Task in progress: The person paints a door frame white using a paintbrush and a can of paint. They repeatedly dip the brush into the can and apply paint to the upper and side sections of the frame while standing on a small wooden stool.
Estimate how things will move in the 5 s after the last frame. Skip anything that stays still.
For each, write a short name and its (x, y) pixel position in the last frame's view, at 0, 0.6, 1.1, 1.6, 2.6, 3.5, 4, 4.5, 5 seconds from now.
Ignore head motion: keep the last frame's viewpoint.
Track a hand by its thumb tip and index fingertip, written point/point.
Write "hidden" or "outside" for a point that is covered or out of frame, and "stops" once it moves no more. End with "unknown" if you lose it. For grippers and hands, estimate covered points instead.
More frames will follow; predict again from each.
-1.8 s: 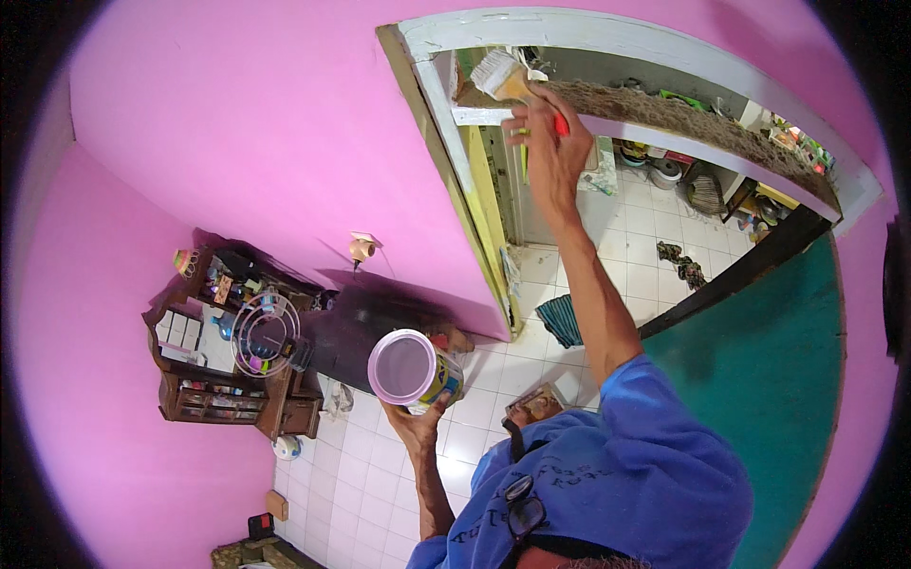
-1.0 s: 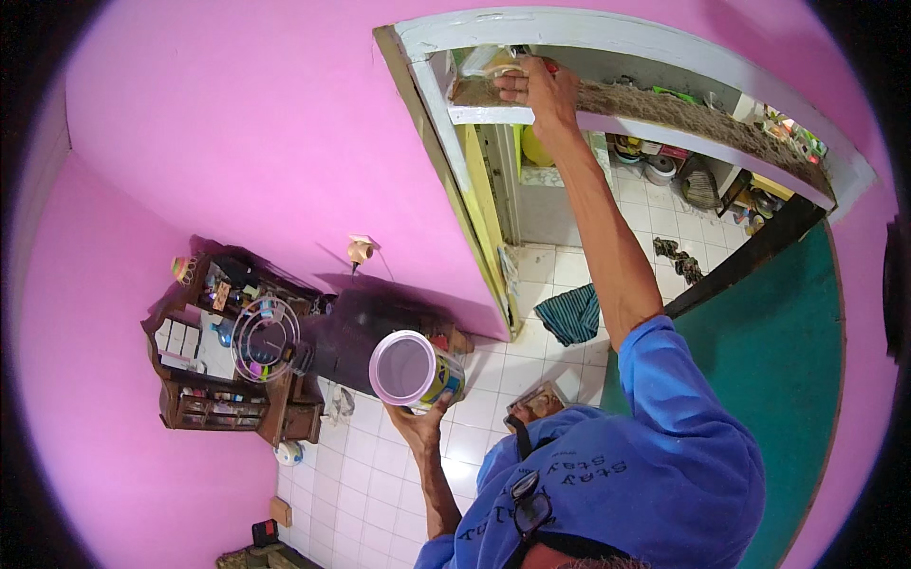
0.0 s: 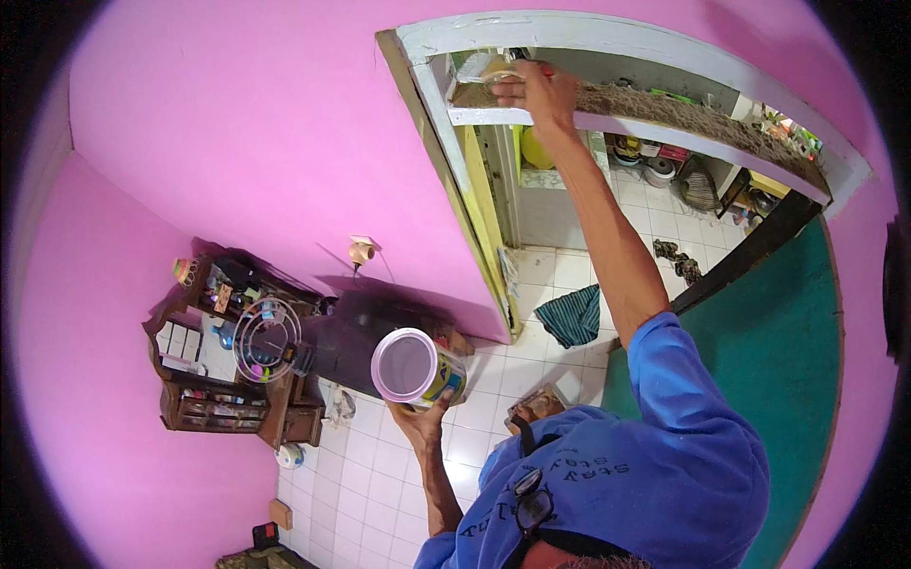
wooden paintbrush with red tip: (498, 68) (466, 98) (447, 84) (463, 118) (439, 322) (498, 289) (501, 209) (490, 235) (485, 219)
open yellow-green paint can: (416, 370) (413, 373) (421, 369) (419, 371) (451, 342) (459, 318) (469, 304) (476, 332) (479, 332)
left hand: (451, 393)/(395, 371) (450, 393)/(397, 373) (456, 392)/(402, 372) (455, 391)/(399, 375) (472, 368)/(413, 335) (486, 342)/(435, 319) (493, 324)/(440, 305) (493, 349)/(452, 332) (497, 348)/(456, 333)
right hand: (509, 65)/(500, 69) (478, 103)/(470, 86) (453, 96)/(443, 74) (485, 139)/(467, 119) (434, 325)/(436, 318) (520, 263)/(510, 273) (516, 223)/(508, 204) (498, 239)/(486, 228) (492, 225)/(477, 217)

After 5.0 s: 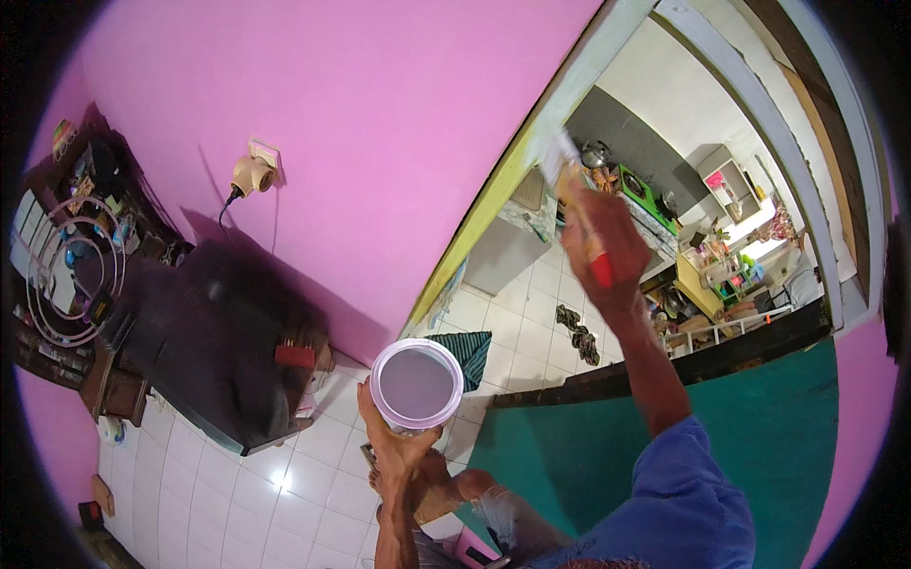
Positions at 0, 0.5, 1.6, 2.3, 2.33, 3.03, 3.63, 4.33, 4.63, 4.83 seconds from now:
wooden paintbrush with red tip: (574, 192) (600, 164) (603, 152) (659, 105) (650, 116) (550, 204) (528, 207) (503, 212) (512, 212) (518, 212)
open yellow-green paint can: (417, 385) (414, 392) (406, 395) (403, 392) (401, 392) (391, 383) stops
left hand: (442, 419)/(374, 377) (435, 423)/(371, 384) (426, 425)/(369, 389) (422, 419)/(369, 384) (420, 419)/(367, 385) (414, 410)/(374, 378) stops
right hand: (571, 211)/(574, 182) (596, 176)/(608, 148) (597, 168)/(598, 147) (658, 110)/(671, 87) (642, 124)/(660, 99) (559, 213)/(562, 192) (547, 206)/(544, 204) (530, 199)/(540, 218) (565, 157)/(574, 177) (525, 210)/(539, 212)

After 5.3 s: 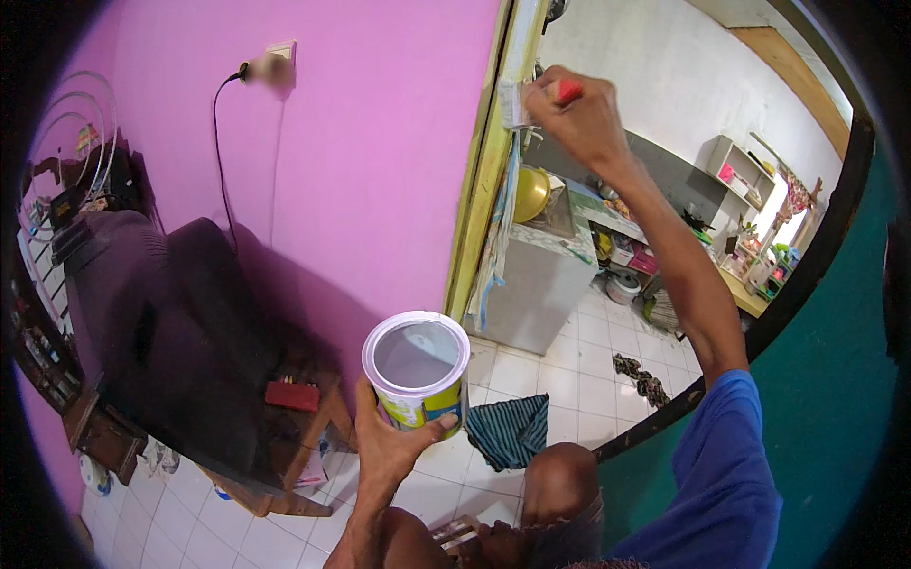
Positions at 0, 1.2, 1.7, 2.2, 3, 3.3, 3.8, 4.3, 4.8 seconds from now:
wooden paintbrush with red tip: (537, 100) (554, 5) (562, 45) outside (564, 71) (521, 255) (458, 355) (481, 330) (501, 333)
open yellow-green paint can: (417, 370) (418, 371) (418, 370) (419, 370) (415, 371) (429, 374) (450, 385) (446, 379) (444, 371)
right hand: (530, 92)/(537, 87) outside (567, 52)/(563, 35) outside (554, 62)/(560, 63) (547, 228)/(540, 216) (465, 371)/(457, 354) (488, 324)/(483, 317) (533, 310)/(519, 317)

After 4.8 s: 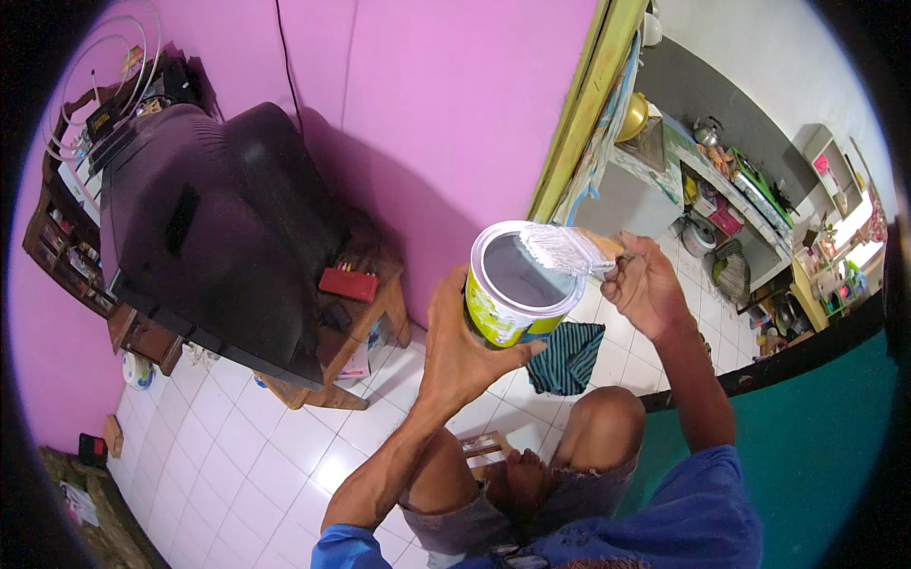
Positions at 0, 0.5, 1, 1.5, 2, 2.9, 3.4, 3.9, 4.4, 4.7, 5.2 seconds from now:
wooden paintbrush with red tip: (591, 252) (657, 182) (658, 72) outside (676, 20) outside outside (672, 46) outside outside outside
right hand: (631, 234)/(613, 239) (700, 211)/(678, 185) (658, 84)/(661, 66) outside (677, 21)/(679, 10) outside outside (670, 46)/(671, 38) outside outside outside

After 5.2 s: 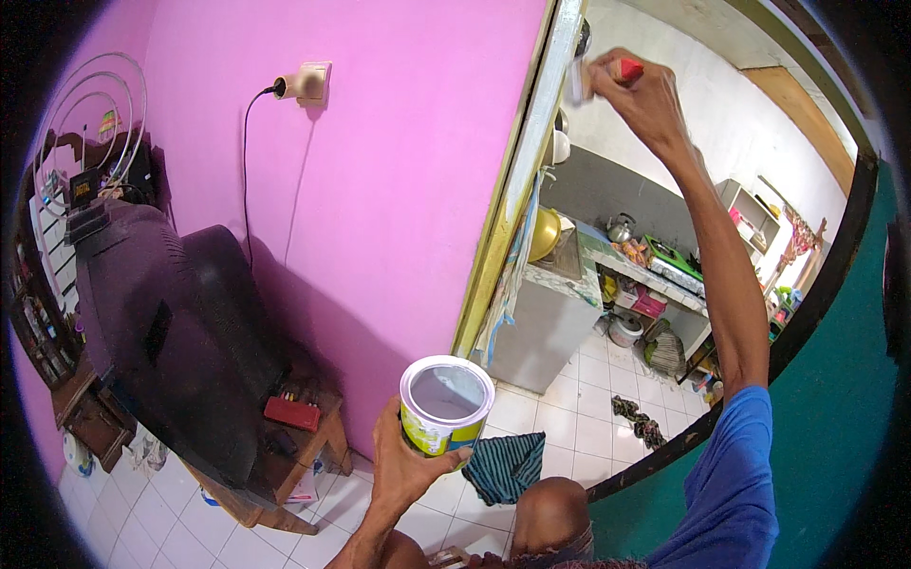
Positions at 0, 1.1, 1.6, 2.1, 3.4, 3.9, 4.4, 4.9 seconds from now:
wooden paintbrush with red tip: (599, 77) (519, 290) (522, 268) (515, 276) (507, 312) (556, 333) (495, 378) (480, 396)
open yellow-green paint can: (446, 405) (434, 404) (438, 404) (436, 404) (421, 408) (416, 406) (452, 415) (459, 421)
left hand: (458, 454)/(410, 397) (461, 452)/(402, 394) (463, 453)/(406, 396) (465, 454)/(406, 394) (452, 456)/(392, 401) (449, 451)/(391, 399) (466, 464)/(411, 396) (469, 469)/(418, 399)
right hand: (591, 69)/(601, 75) (516, 301)/(519, 285) (520, 278)/(520, 267) (510, 292)/(511, 280) (503, 330)/(503, 316) (581, 331)/(576, 324) (488, 384)/(492, 375) (477, 405)/(479, 390)

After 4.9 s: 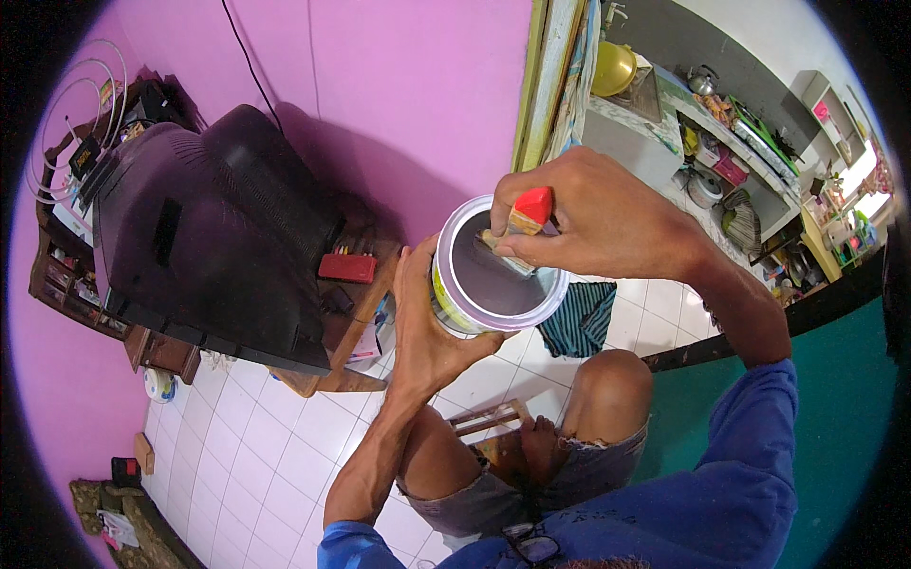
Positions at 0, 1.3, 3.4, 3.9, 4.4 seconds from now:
wooden paintbrush with red tip: (515, 235) (615, 169) (580, 63) (580, 67) (588, 35)
open yellow-green paint can: (497, 267) (475, 254) stops
left hand: (507, 330)/(445, 239) (490, 316)/(427, 241) stops
right hand: (510, 247)/(516, 226) (651, 173)/(638, 155) (579, 77)/(577, 58) (571, 82)/(573, 63) (586, 56)/(586, 38)

